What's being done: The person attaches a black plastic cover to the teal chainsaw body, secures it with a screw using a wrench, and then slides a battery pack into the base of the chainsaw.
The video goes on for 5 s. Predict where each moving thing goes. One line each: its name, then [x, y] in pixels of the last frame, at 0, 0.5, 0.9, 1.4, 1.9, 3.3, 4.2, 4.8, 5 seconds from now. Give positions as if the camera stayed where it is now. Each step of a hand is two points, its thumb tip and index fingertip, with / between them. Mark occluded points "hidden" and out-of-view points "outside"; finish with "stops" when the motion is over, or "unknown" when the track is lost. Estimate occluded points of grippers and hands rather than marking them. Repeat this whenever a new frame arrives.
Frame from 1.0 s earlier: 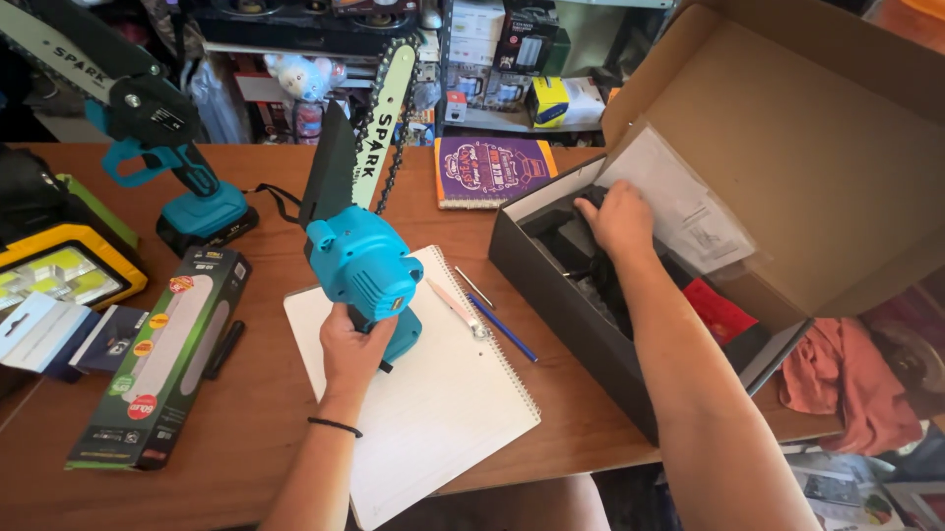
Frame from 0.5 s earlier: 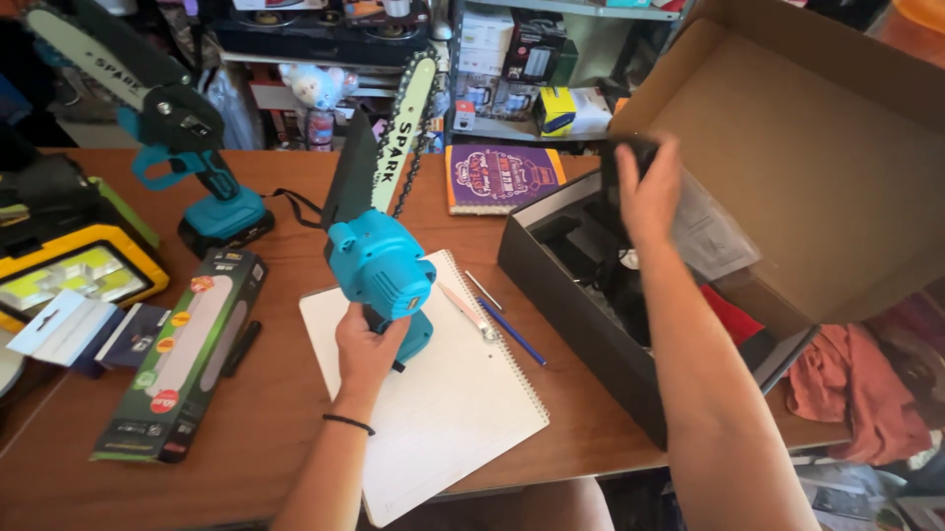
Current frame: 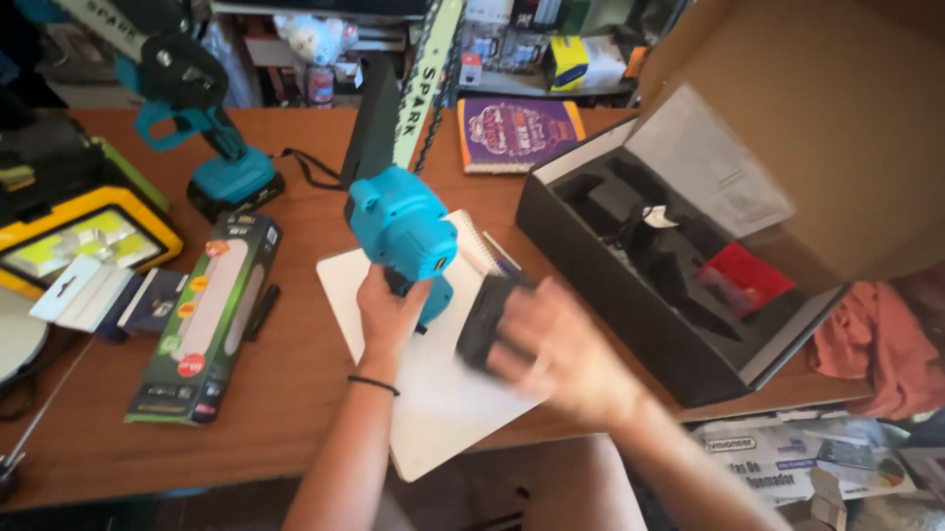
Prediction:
teal mini chainsaw: [400, 211] [404, 210] [405, 210] [400, 209] [342, 177] [445, 216] [416, 216] [382, 249] [444, 270]
black battery pack: [492, 324] [464, 348] [461, 345] [463, 349] [468, 350] [480, 367] [470, 362] [466, 382] [468, 385]
left hand: [427, 276]/[404, 267] [432, 273]/[409, 261] [433, 273]/[409, 261] [447, 268]/[426, 236] [438, 228]/[439, 256] [490, 270]/[473, 249] [469, 289]/[467, 272] [465, 299]/[465, 295] [488, 293]/[480, 275]
right hand: [516, 334]/[497, 322] [478, 413]/[474, 349] [465, 405]/[486, 326] [467, 408]/[493, 313] [473, 410]/[496, 317] [474, 413]/[513, 291] [473, 411]/[513, 287] [488, 409]/[526, 274] [474, 416]/[479, 315]

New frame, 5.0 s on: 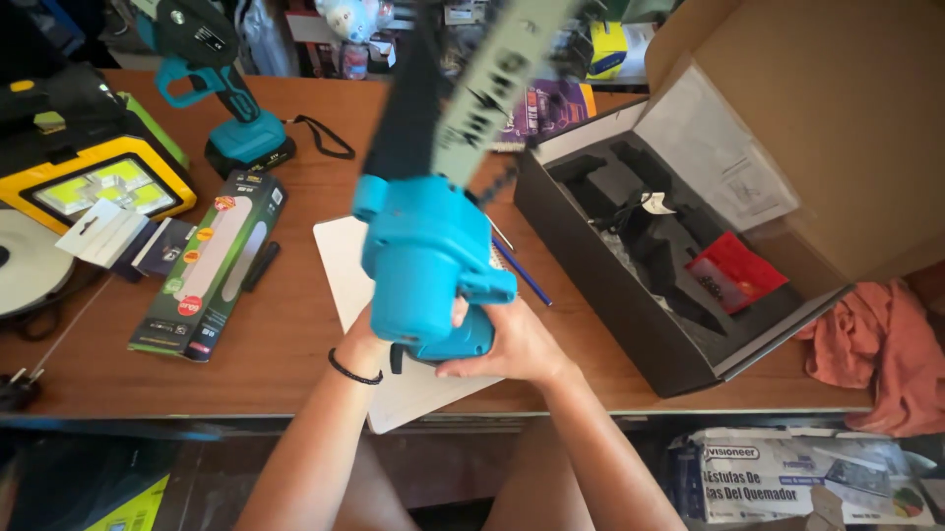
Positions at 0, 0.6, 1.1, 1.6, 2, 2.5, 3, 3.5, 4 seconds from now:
teal mini chainsaw: [424, 236] [400, 208] [301, 192] [377, 199] [401, 205] [392, 166] [368, 157] [418, 175] [412, 173]
black battery pack: [434, 349] [441, 360] [440, 324] [430, 313] [447, 321] [442, 320] stops
left hand: [466, 262]/[460, 245] [474, 264]/[453, 241] [408, 224]/[400, 218] [407, 244]/[401, 242] [425, 251]/[413, 241] [427, 224]/[412, 203] [419, 213]/[406, 196] [437, 223]/[421, 198] [444, 227]/[424, 197]
right hand: [436, 378]/[450, 281] [428, 326]/[481, 261] [420, 356]/[460, 287] [389, 348]/[465, 267] [423, 367]/[480, 275] [425, 366]/[466, 292] [427, 363]/[467, 291] [424, 361]/[467, 287] [418, 363]/[472, 276]

